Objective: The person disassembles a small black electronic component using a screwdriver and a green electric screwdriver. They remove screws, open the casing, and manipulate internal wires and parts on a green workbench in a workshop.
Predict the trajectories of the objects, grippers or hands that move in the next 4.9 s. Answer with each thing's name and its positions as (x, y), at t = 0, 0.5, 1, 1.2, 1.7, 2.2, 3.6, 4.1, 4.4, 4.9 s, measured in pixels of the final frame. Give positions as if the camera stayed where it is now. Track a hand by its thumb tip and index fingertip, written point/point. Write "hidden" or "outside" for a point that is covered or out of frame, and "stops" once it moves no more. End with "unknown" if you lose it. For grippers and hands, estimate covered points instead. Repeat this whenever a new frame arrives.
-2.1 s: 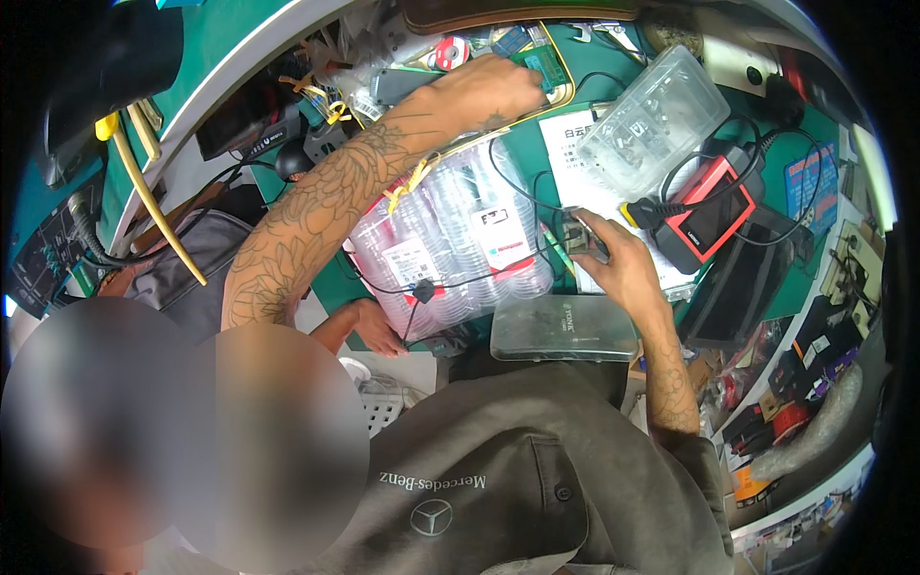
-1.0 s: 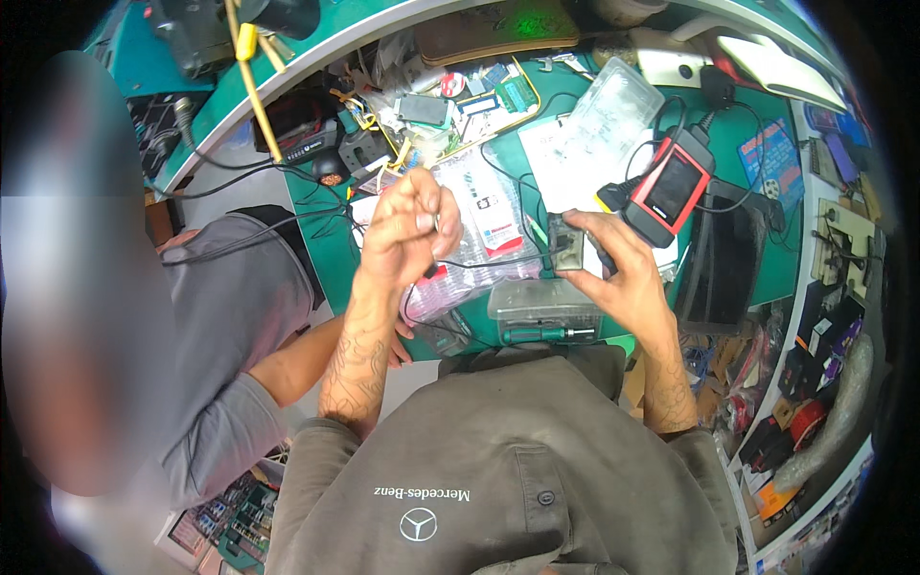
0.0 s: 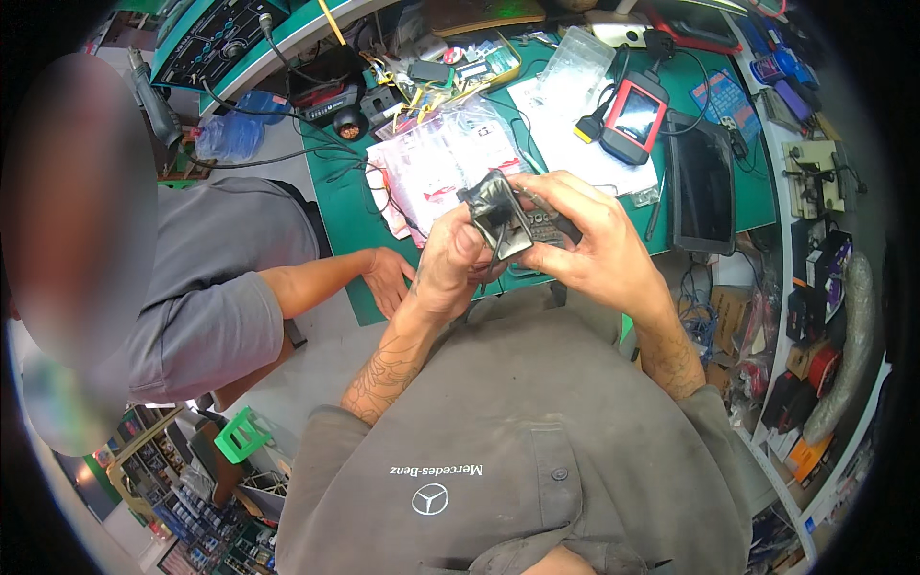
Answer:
small black wired camera module: (496, 214) (417, 212) (403, 216) (410, 226) (404, 229) (400, 236) (380, 250) (371, 283) stops
black and green screwdriver: (549, 220) (535, 254) (502, 273) (489, 275) (482, 276) (511, 319) (416, 241) (410, 272) (425, 263) (421, 271)
left hand: (462, 222)/(516, 203) (395, 252)/(436, 175) (412, 273)/(406, 171) (420, 278)/(397, 172) (414, 284)/(393, 175) (426, 279)/(387, 184) (386, 249)/(385, 248) (383, 281)/(375, 280) (385, 279)/(372, 276) (390, 280)/(363, 271)
right hand: (524, 250)/(512, 182) (556, 287)/(530, 220) (523, 301)/(520, 277) (520, 310)/(513, 281) (513, 310)/(510, 281) (491, 345)/(541, 280) (425, 250)/(415, 221) (414, 259)/(417, 242) (424, 254)/(429, 238) (422, 260)/(426, 248)

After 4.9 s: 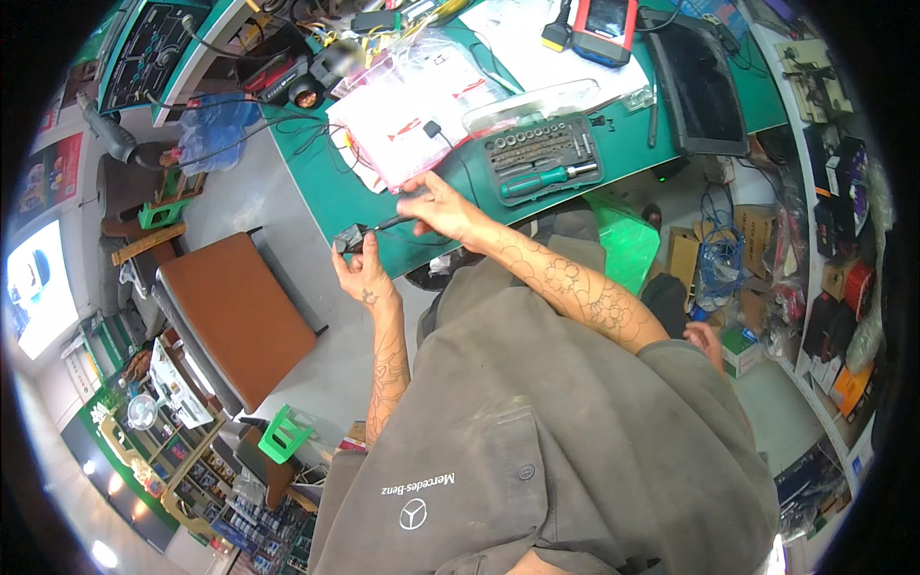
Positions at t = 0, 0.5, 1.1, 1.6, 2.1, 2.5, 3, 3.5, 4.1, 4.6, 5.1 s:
small black wired camera module: (349, 240) (352, 223) (350, 235) (366, 258) (366, 260) (369, 261) (373, 250) (366, 234) (378, 221) (377, 220) (385, 223)
black and green screwdriver: (402, 217) (411, 213) (450, 177) (390, 272) (387, 274) (392, 278) (385, 257) (396, 231) (399, 225) (395, 225) (415, 239)
left hand: (372, 235)/(345, 232) (375, 224)/(343, 219) (348, 235)/(360, 241) (354, 277)/(384, 241) (363, 273)/(382, 245) (367, 274)/(384, 246) (384, 252)/(380, 243) (376, 230)/(369, 226) (394, 224)/(378, 215) (391, 225)/(378, 216) (398, 230)/(389, 221)
right hand: (400, 205)/(405, 193) (416, 218)/(413, 211) (455, 183)/(452, 172) (390, 277)/(387, 261) (389, 282)/(382, 266) (394, 288)/(387, 270) (396, 260)/(397, 242) (405, 240)/(401, 224) (426, 240)/(409, 218) (411, 244)/(400, 220) (420, 232)/(419, 232)

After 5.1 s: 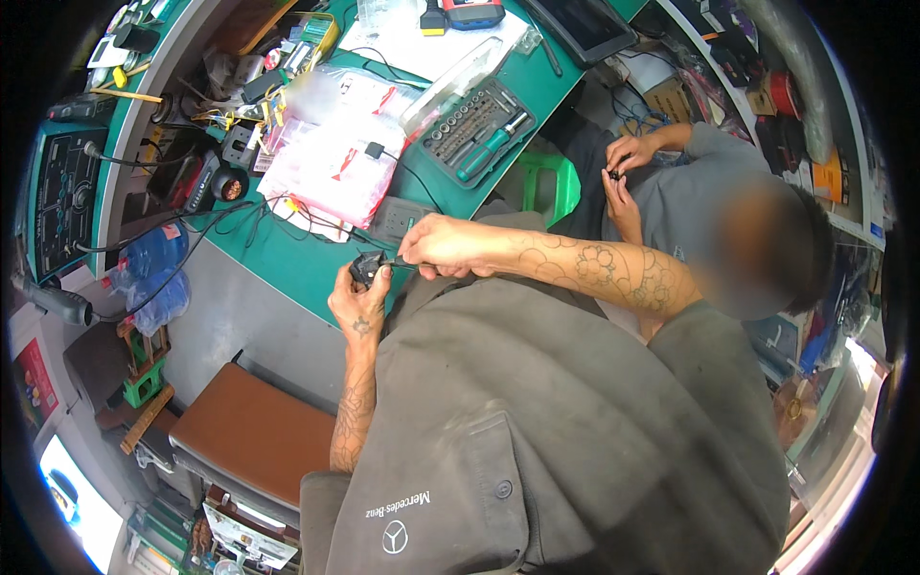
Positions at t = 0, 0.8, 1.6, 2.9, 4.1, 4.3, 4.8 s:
small black wired camera module: (368, 267) (368, 268) (386, 272) (360, 274) (352, 289) (355, 287) (357, 283)
black and green screwdriver: (407, 263) hidden hidden (396, 192) (356, 266) (355, 271) (353, 278)
left hand: (385, 266)/(370, 264) (361, 263)/(380, 282) (368, 262)/(391, 277) (378, 271)/(344, 277) (339, 297)/(369, 281) (341, 294)/(371, 278) (349, 289)/(375, 280)
right hand: (409, 252)/(406, 255) (371, 256)/(362, 228) (356, 260)/(333, 244) (398, 194)/(388, 177) (364, 259)/(363, 248) (367, 266)/(365, 255) (368, 277)/(366, 264)

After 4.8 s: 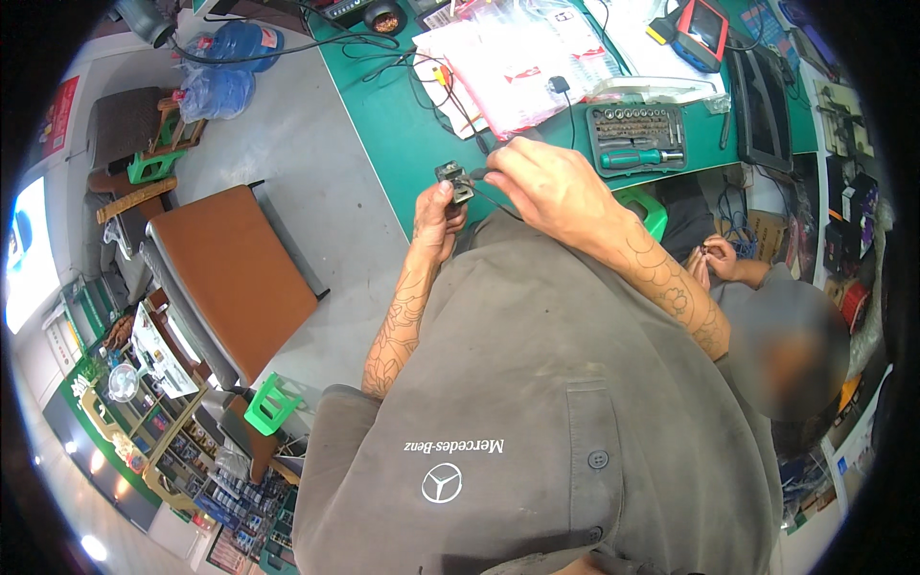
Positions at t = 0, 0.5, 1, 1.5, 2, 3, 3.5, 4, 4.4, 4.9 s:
small black wired camera module: (454, 181) (457, 181) (458, 183) (457, 175) (447, 171) (389, 163) (401, 158) (422, 157) (431, 156) (464, 151)
black and green screwdriver: (483, 172) (481, 172) (480, 175) (505, 164) (556, 135) (540, 137) (482, 174) (498, 183) (511, 191) (554, 150)
small silver screw: hidden hidden hidden hidden hidden hidden (449, 168) (464, 164) (476, 160) (487, 153)
left hand: (446, 180)/(469, 190) (449, 180)/(466, 195) (453, 181)/(459, 197) (461, 175)/(459, 179) (458, 180)/(433, 157) (372, 157)/(406, 159) (364, 168)/(426, 142) (380, 165)/(455, 133) (394, 164)/(456, 135) (432, 149)/(485, 140)
right hand: (498, 182)/(506, 170) (495, 184)/(505, 172) (499, 184)/(486, 162) (510, 169)/(504, 138) (558, 143)/(562, 127) (568, 127)/(564, 124) (474, 184)/(473, 169) (484, 184)/(474, 168) (493, 188)/(489, 175) (512, 160)/(498, 144)

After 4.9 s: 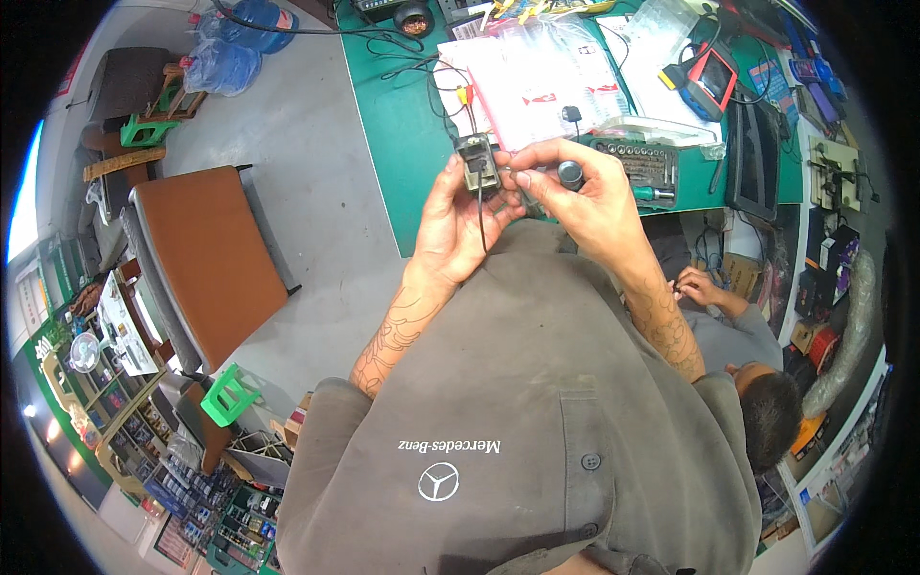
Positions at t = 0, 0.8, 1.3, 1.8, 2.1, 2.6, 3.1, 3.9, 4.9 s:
small black wired camera module: (479, 162) (501, 163) (500, 160) (502, 157) (508, 182) (532, 247) (504, 249) (497, 245) (494, 243)
black and green screwdriver: (569, 175) (552, 170) (559, 175) (608, 175) (637, 186) (637, 198) (701, 200) (687, 230) (640, 211)
small silver screw: (506, 168) (506, 158) (519, 159) (533, 160) (576, 152) (562, 193) (550, 190) (528, 185) hidden
left hand: (449, 155)/(500, 155) (484, 163)/(517, 166) (516, 181)/(525, 175) (502, 176)/(522, 164) (466, 144)/(528, 162) (554, 187)/(560, 237) (518, 189)/(546, 243) (507, 177)/(541, 234) (502, 171)/(530, 230)
right hand: (528, 179)/(517, 161) (531, 165)/(524, 153) (531, 167)/(528, 155) (551, 160)/(543, 152) (586, 154)/(578, 142) (567, 197)/(569, 162) (766, 178)/(671, 153) (658, 240)/(644, 207) (633, 231)/(623, 196)

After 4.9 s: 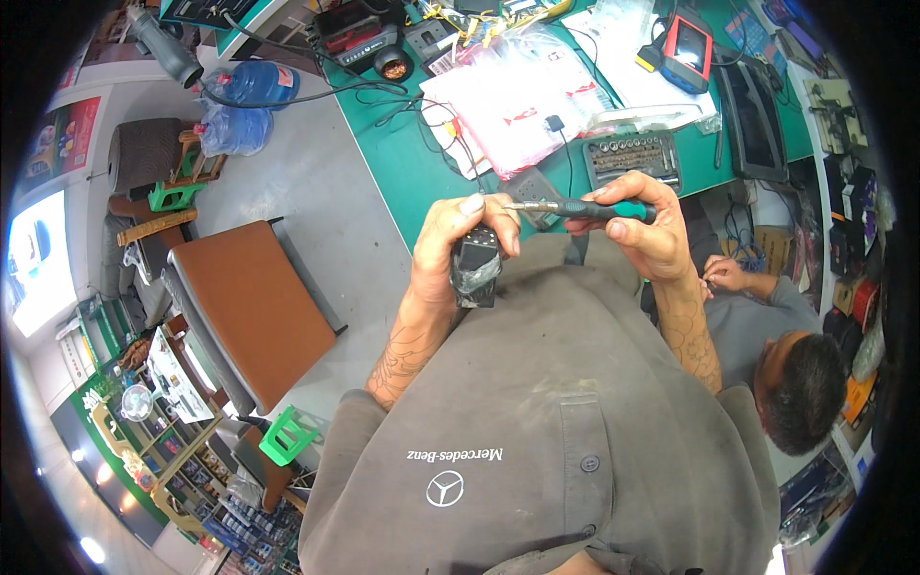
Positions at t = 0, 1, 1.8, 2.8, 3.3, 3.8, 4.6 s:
small black wired camera module: (476, 266) (415, 279) (422, 298) (549, 160) (554, 161) (525, 264) (504, 321)
black and green screwdriver: (589, 210) (452, 191) stops
left hand: (468, 201)/(511, 248) (396, 265)/(414, 268) (389, 308)/(415, 274) (435, 257)/(432, 235) (494, 330)/(491, 319) (495, 326)/(473, 299) (514, 363)/(478, 310)
right hand: (613, 228)/(599, 196) (481, 207)/(465, 198) (446, 208)/(447, 205) (523, 110)/(521, 113) (515, 118)/(515, 121) (495, 212)/(497, 208) (558, 298)/(551, 275)

